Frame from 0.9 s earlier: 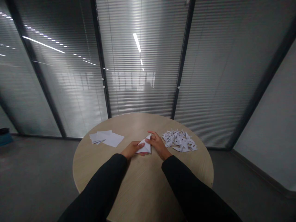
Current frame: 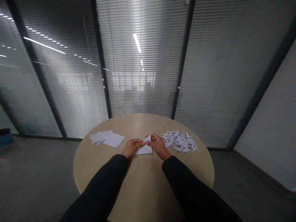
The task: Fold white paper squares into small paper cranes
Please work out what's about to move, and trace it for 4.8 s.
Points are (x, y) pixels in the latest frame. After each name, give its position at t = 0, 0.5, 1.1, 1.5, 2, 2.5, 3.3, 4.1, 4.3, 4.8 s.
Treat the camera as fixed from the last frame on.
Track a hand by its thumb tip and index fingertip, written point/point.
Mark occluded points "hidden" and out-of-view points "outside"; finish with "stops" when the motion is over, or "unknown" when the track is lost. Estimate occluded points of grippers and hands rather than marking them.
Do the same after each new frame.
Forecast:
white paper square with printed text: (146, 147) (146, 149) (145, 150) (145, 152) (144, 153) (144, 153) (144, 153) (152, 144) (155, 143) (154, 139)
right hand: (145, 142)/(147, 138) (145, 141)/(146, 140) (146, 141)/(146, 137) (147, 138)/(147, 138) (145, 141)/(146, 142) (146, 139)/(145, 141) (147, 139)/(146, 141) (157, 132)/(155, 133) (160, 131)/(159, 132) (162, 130)/(160, 131)

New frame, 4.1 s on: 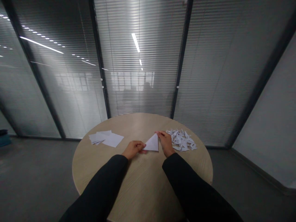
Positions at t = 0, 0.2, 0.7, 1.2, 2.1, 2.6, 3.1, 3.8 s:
white paper square with printed text: (152, 144) (155, 142) (154, 139) (147, 139) (142, 136) (145, 139) (145, 138) (148, 141)
left hand: (146, 145)/(146, 149) (146, 145)/(146, 149) (145, 145)/(144, 144) (146, 145)/(144, 134) (141, 138)/(138, 131) (142, 142)/(140, 133) (142, 142)/(142, 135) (143, 145)/(146, 139)
right hand: (156, 132)/(155, 133) (160, 130)/(158, 132) (162, 129)/(160, 130) (154, 132)/(153, 134) (153, 133)/(151, 129) (150, 135)/(149, 134) (150, 135)/(150, 135) (153, 134)/(152, 132)

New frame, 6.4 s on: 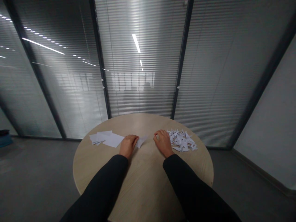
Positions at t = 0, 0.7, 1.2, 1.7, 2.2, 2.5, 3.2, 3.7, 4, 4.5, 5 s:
white paper square with printed text: (141, 141) (144, 144) (144, 141) (146, 140) (146, 139) (146, 137) (146, 146) (147, 146) (146, 145) (142, 141) (140, 139)
left hand: (138, 139)/(139, 139) (141, 141)/(142, 141) (139, 139)/(140, 139) (135, 137)/(136, 137) (131, 136)/(132, 135) (135, 139)/(136, 129) (144, 153)/(146, 139) (145, 153)/(146, 140) (145, 147)/(146, 141) (141, 141)/(140, 145) unknown
right hand: (156, 136)/(154, 136) (146, 139)/(144, 140) (148, 137)/(147, 138) (151, 135)/(149, 137) (153, 134)/(151, 136) (154, 134)/(153, 137) (150, 138)/(148, 139) (150, 139)/(148, 140) (150, 138)/(148, 140) (152, 138)/(145, 133) (142, 148)/(141, 143)

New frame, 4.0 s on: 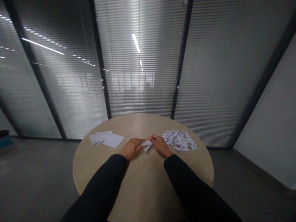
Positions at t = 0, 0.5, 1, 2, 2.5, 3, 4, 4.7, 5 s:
white paper square with printed text: (147, 145) (142, 141) (140, 139) (142, 139) stops
left hand: (145, 146)/(146, 141) (141, 141)/(140, 145) unknown
right hand: (150, 138)/(148, 140) (152, 138)/(145, 133) (142, 148)/(141, 143) (146, 139)/(144, 136) (148, 137)/(147, 137) (148, 137)/(150, 129) (146, 138)/(147, 135) stops

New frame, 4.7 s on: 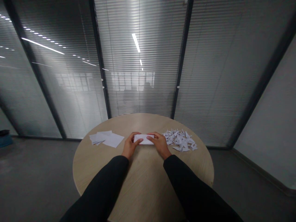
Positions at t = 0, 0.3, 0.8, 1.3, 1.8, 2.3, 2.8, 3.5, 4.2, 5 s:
white paper square with printed text: (144, 139) (144, 139) (144, 140) (145, 140) (146, 142) (147, 146) (146, 142) (146, 142) (145, 143) (145, 141)
left hand: (142, 139)/(140, 135) (142, 138)/(139, 134) (142, 139)/(140, 134) (140, 137)/(141, 135) (141, 138)/(140, 133) (142, 140)/(141, 134) (145, 143)/(140, 135) (142, 138)/(140, 140) (139, 136)/(139, 139) (143, 139)/(143, 144)

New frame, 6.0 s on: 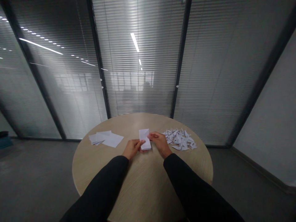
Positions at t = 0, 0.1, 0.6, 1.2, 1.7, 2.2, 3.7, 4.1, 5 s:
white paper square with printed text: (145, 139) (145, 139) (145, 139) (146, 137) (145, 136) (142, 133) (139, 139) stops
left hand: (145, 141)/(145, 148) (145, 142)/(145, 148) (146, 142)/(146, 148) (147, 143)/(145, 149) (145, 142)/(144, 149) (144, 140)/(144, 146) (138, 135)/(138, 137) (136, 134)/(135, 139) (137, 133)/(137, 137)
right hand: (147, 136)/(148, 135) (148, 136)/(149, 135) (148, 135)/(149, 135) (149, 135)/(149, 134) (149, 135)/(149, 132) (145, 138)/(146, 139) (144, 142)/(144, 144) stops

